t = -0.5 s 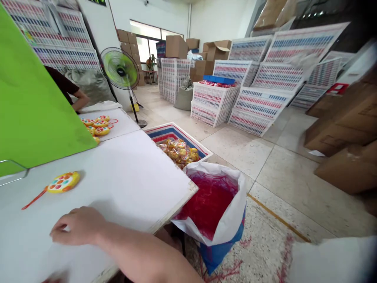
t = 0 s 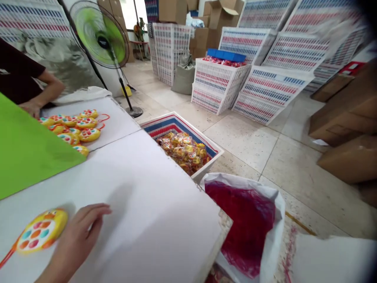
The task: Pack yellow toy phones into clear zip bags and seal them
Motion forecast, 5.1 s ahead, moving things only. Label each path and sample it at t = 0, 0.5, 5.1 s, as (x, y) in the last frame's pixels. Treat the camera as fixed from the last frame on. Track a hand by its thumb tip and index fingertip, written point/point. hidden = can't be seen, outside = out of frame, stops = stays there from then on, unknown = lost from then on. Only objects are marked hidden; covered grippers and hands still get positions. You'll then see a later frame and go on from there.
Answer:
left hand: (102, 218)/(112, 212) (151, 139)/(148, 134) (150, 144)/(150, 133)

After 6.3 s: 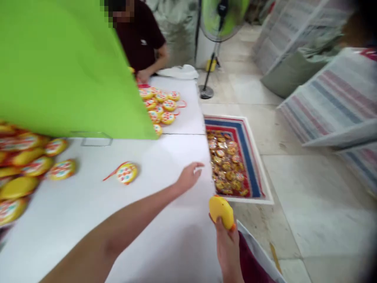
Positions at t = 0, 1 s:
yellow toy phone with red cord: (221, 212) (98, 222)
left hand: (196, 171)/(201, 167) outside
right hand: (220, 217)/(226, 204) (80, 245)/(78, 236)

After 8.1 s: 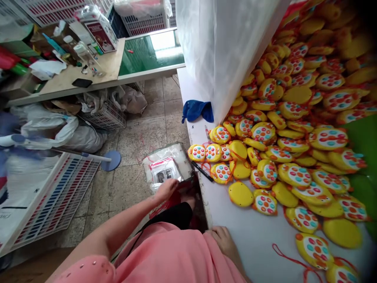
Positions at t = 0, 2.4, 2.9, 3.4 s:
left hand: (178, 185)/(180, 184) (154, 165)/(155, 159) (153, 165)/(154, 159) (151, 165)/(153, 160)

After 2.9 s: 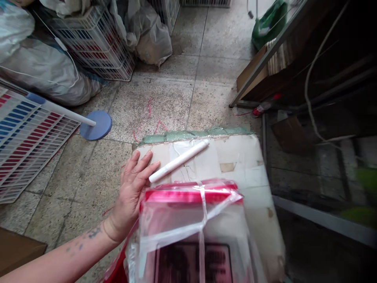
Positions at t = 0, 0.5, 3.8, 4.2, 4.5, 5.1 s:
left hand: (151, 182)/(159, 164) (142, 183)/(153, 164) unknown

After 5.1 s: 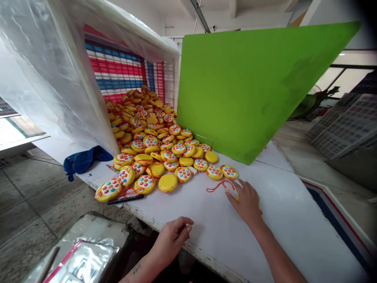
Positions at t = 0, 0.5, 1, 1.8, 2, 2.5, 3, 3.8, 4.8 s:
small white eraser block: (193, 170) (193, 170) (193, 170) (193, 170) (193, 170) (193, 170) (205, 178) (229, 195) (223, 199)
yellow toy phone with red cord: (237, 193) (219, 193) (220, 200) (217, 202) (219, 202) (216, 204) (214, 211) (217, 205) (213, 207)
left hand: (190, 225)/(194, 224) (224, 199)/(220, 186) (218, 198)/(216, 191) (219, 199)/(215, 188) (228, 217)/(214, 186) (217, 197)/(216, 191) (197, 172)/(199, 174) (221, 228)/(220, 195) (221, 216)/(209, 195)
right hand: (227, 192)/(230, 181) (230, 192)/(223, 185) (232, 195)/(225, 191) (224, 200)/(221, 191) (223, 200)/(222, 193) (225, 201)/(219, 191) (221, 201)/(218, 196) (228, 199)/(227, 193) (226, 203)/(223, 192)

